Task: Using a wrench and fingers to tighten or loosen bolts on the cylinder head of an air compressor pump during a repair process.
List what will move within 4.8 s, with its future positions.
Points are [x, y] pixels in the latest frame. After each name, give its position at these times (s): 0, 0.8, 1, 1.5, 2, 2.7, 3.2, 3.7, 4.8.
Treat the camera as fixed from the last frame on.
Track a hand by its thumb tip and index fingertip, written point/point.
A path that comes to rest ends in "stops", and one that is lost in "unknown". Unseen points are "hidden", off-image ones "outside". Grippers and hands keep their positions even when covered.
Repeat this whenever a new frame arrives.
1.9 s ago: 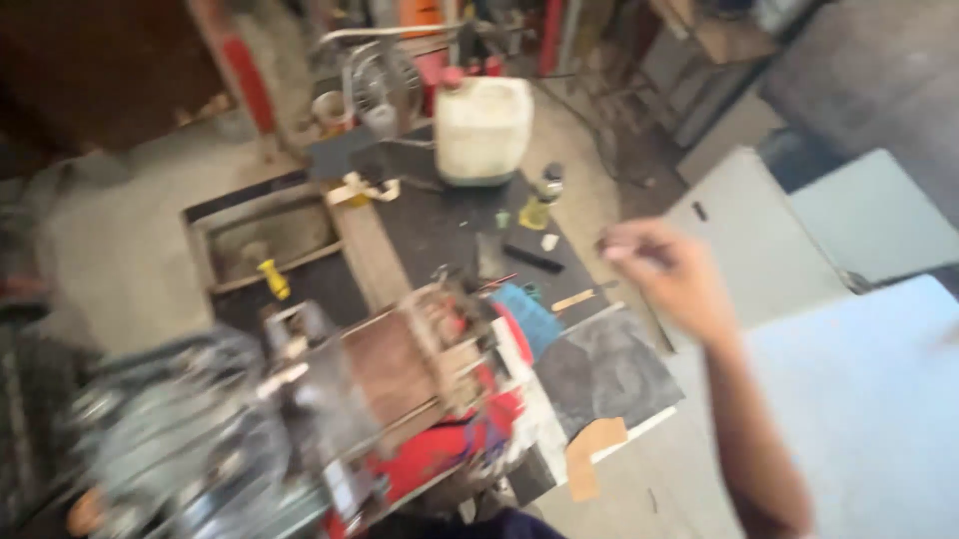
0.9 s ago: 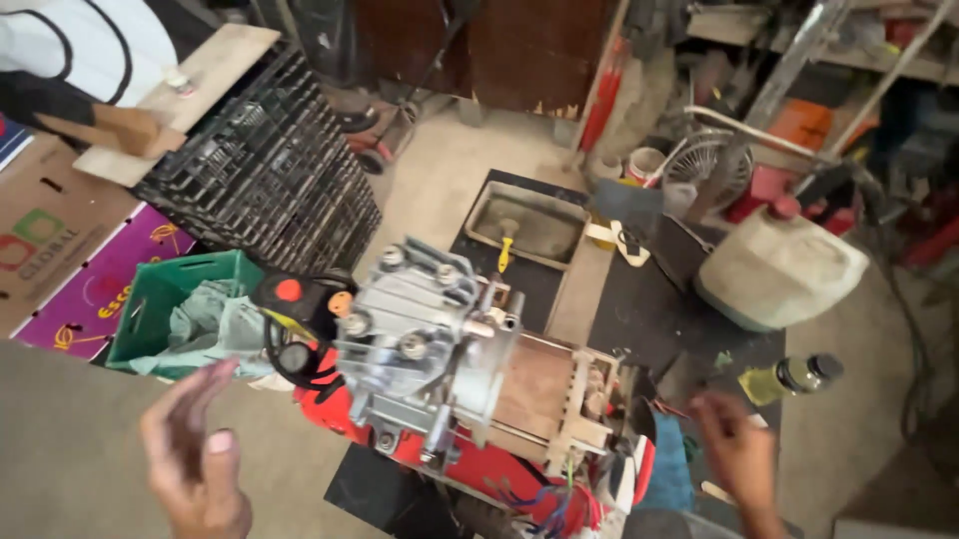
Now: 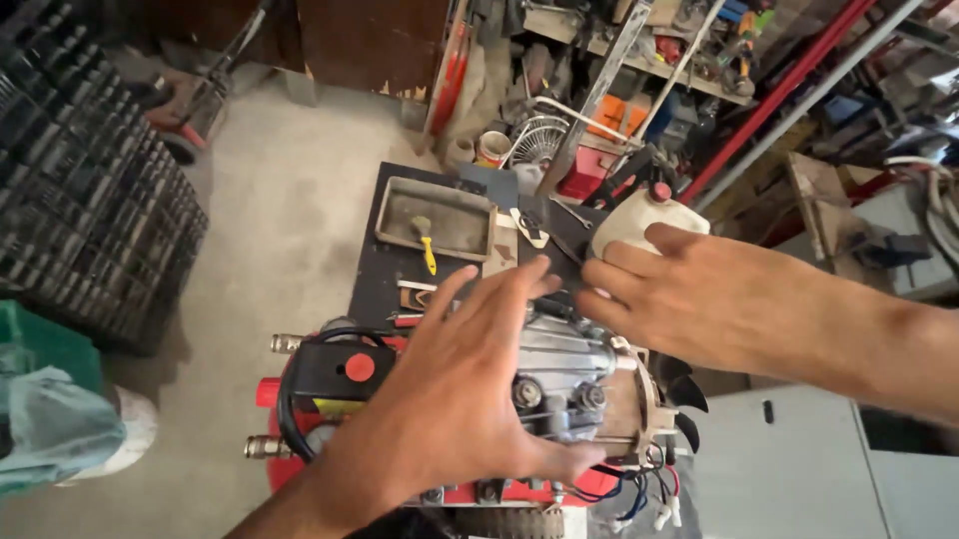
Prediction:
steel cylinder head bolt: hidden hidden hidden hidden hidden hidden hidden [596, 303] [597, 323]
left hand: [604, 472]/[546, 260] [596, 452]/[531, 251] [596, 453]/[532, 251] [591, 445]/[537, 253] [586, 447]/[533, 255] [591, 451]/[534, 250] [588, 453]/[534, 254] [596, 457]/[557, 269] [616, 470]/[571, 276]
right hand: [637, 307]/[613, 303] [647, 335]/[637, 327] [622, 316]/[616, 312] [634, 321]/[626, 318] [636, 332]/[618, 327] [615, 330]/[614, 319] [596, 323]/[617, 346] [577, 323]/[629, 334] [585, 332]/[607, 317]

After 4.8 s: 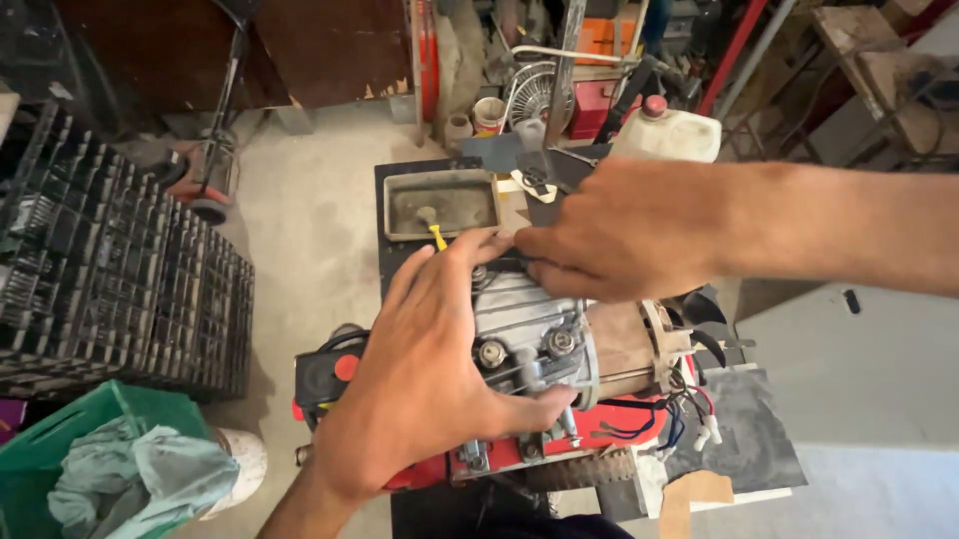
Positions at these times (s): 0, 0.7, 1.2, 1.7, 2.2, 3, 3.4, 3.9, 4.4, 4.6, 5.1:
steel cylinder head bolt: [536, 266] [500, 274] [467, 281] stops
steel cylinder head bolt: [490, 353] [490, 353] [491, 346] [480, 351] [471, 338] hidden hidden hidden hidden hidden [480, 374]
left hand: [576, 404]/[492, 229] [540, 441]/[465, 220] [519, 428]/[444, 230] [521, 434]/[446, 241] [519, 434]/[449, 249] [525, 454]/[456, 246] [539, 459]/[479, 245] [543, 450]/[472, 249] [542, 449]/[466, 251] stops
right hand: [532, 278]/[560, 256] [546, 354]/[532, 316] [517, 376]/[509, 343] [528, 348]/[517, 358] [467, 367]/[525, 358] [479, 384]/[528, 387] [444, 383]/[505, 430] [453, 375]/[515, 408] [445, 376]/[533, 426] [452, 380]/[534, 419] [437, 369]/[538, 425]

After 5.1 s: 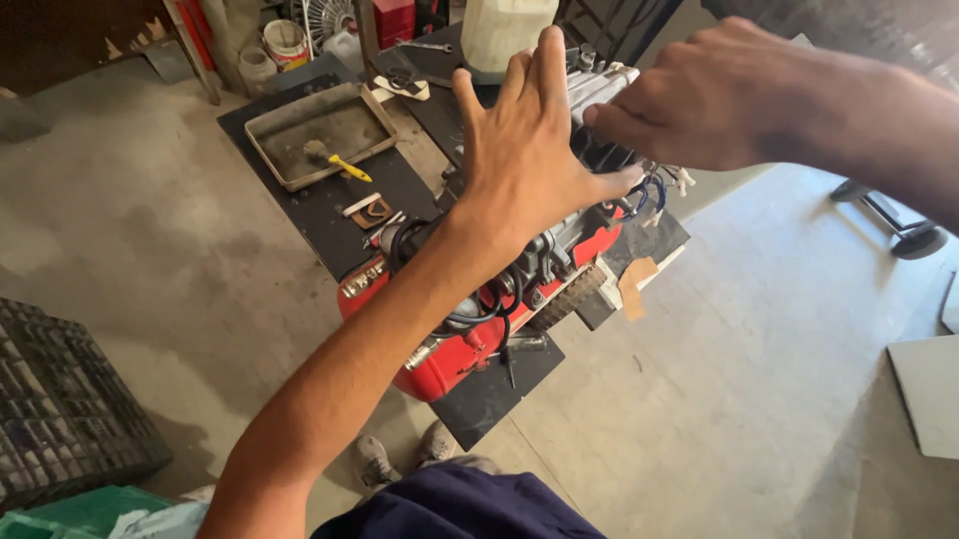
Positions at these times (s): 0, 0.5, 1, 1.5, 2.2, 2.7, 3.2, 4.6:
steel cylinder head bolt: [596, 132] [597, 124] [599, 122] [601, 120] [613, 153] stops
steel cylinder head bolt: hidden hidden hidden hidden hidden [549, 68] [551, 90] [552, 94]
left hand: [641, 178]/[549, 30] [642, 178]/[553, 27] [643, 175]/[552, 27] [646, 173]/[552, 24] [564, 64]/[547, 55] [567, 85]/[560, 67] [572, 108]/[565, 87] [546, 73]/[547, 89]
right hand: [582, 126]/[661, 138] [594, 133]/[661, 138] [596, 126]/[640, 140] [592, 99]/[675, 129] [641, 86]/[636, 77] [667, 88]/[675, 101] [645, 102]/[687, 135] [639, 107]/[672, 125]

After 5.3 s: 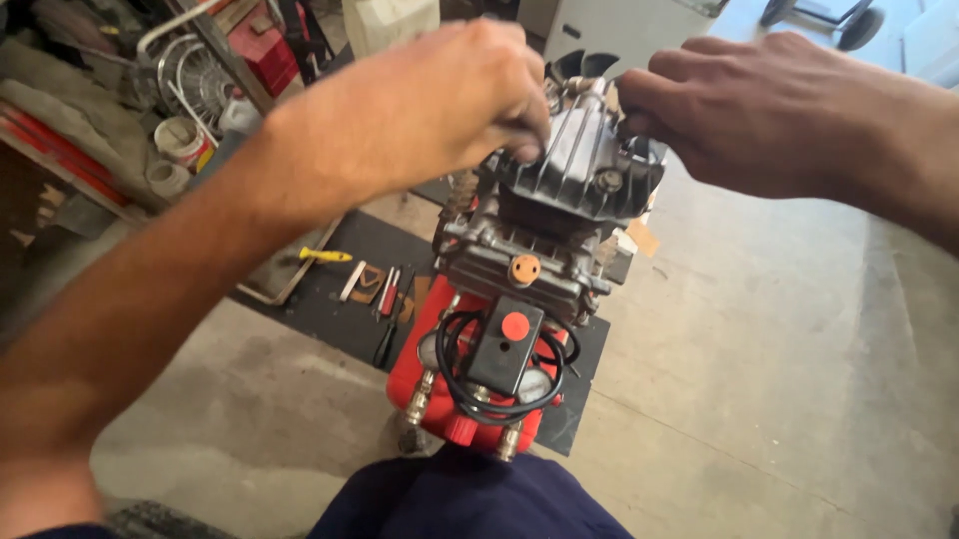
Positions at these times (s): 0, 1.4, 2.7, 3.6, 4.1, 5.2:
left hand: [538, 162]/[537, 145] [508, 134]/[532, 153] [388, 218]/[450, 103] [362, 222]/[374, 168] [250, 231]/[255, 228] [194, 221]/[194, 209]
right hand: [634, 125]/[658, 116] [605, 107]/[703, 132] [595, 186]/[559, 127] unknown

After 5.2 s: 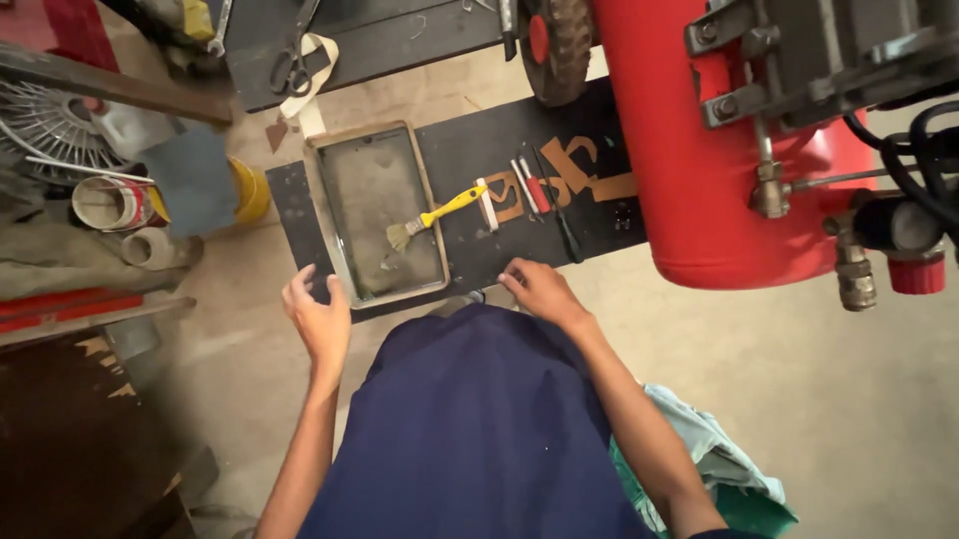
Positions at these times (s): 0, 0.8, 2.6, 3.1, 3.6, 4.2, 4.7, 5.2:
silver open-ended wrench: [223, 22] [223, 22] outside hidden hidden outside outside outside
left hand: [330, 279]/[313, 267] [306, 228]/[293, 229] outside unknown
right hand: [499, 277]/[506, 285] [522, 284]/[525, 290] outside outside outside outside unknown

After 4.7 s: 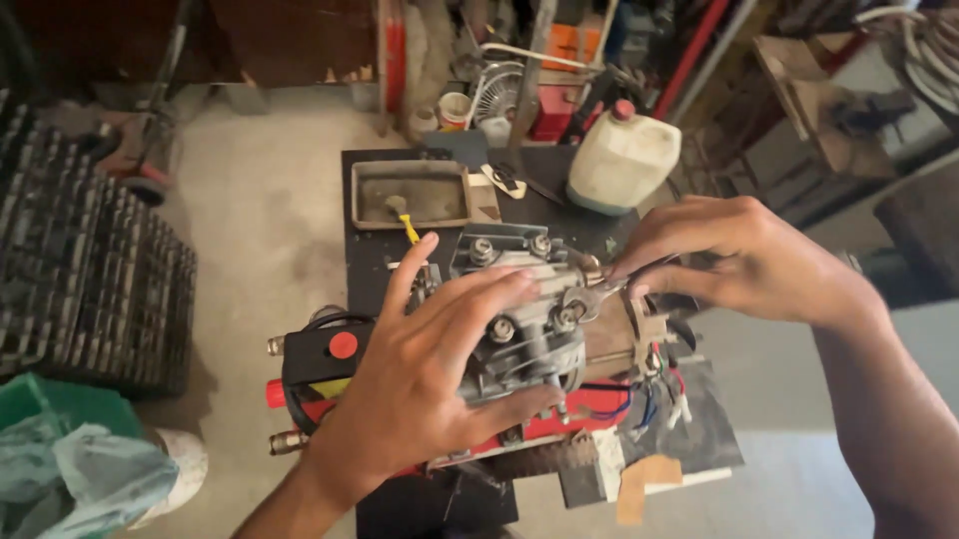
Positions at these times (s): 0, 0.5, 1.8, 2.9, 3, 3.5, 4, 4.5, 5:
silver open-ended wrench: [644, 273] [612, 243] [617, 263] [626, 427] [602, 443] [653, 303] [597, 255] [665, 391] [739, 304]
left hand: [564, 402]/[529, 286] [563, 378]/[528, 286] [552, 392]/[516, 295] [556, 388]/[519, 294] [557, 387]/[525, 295] [559, 402]/[525, 307] [561, 394]/[524, 299] [558, 389]/[522, 291] [560, 385]/[534, 298]
right hand: [640, 302]/[609, 276] [605, 256]/[612, 270] [625, 269]/[603, 277] [598, 392]/[634, 385] [579, 387]/[633, 388] [639, 315]/[625, 318] [591, 277]/[603, 238] [629, 370]/[637, 365] [717, 300]/[676, 282]

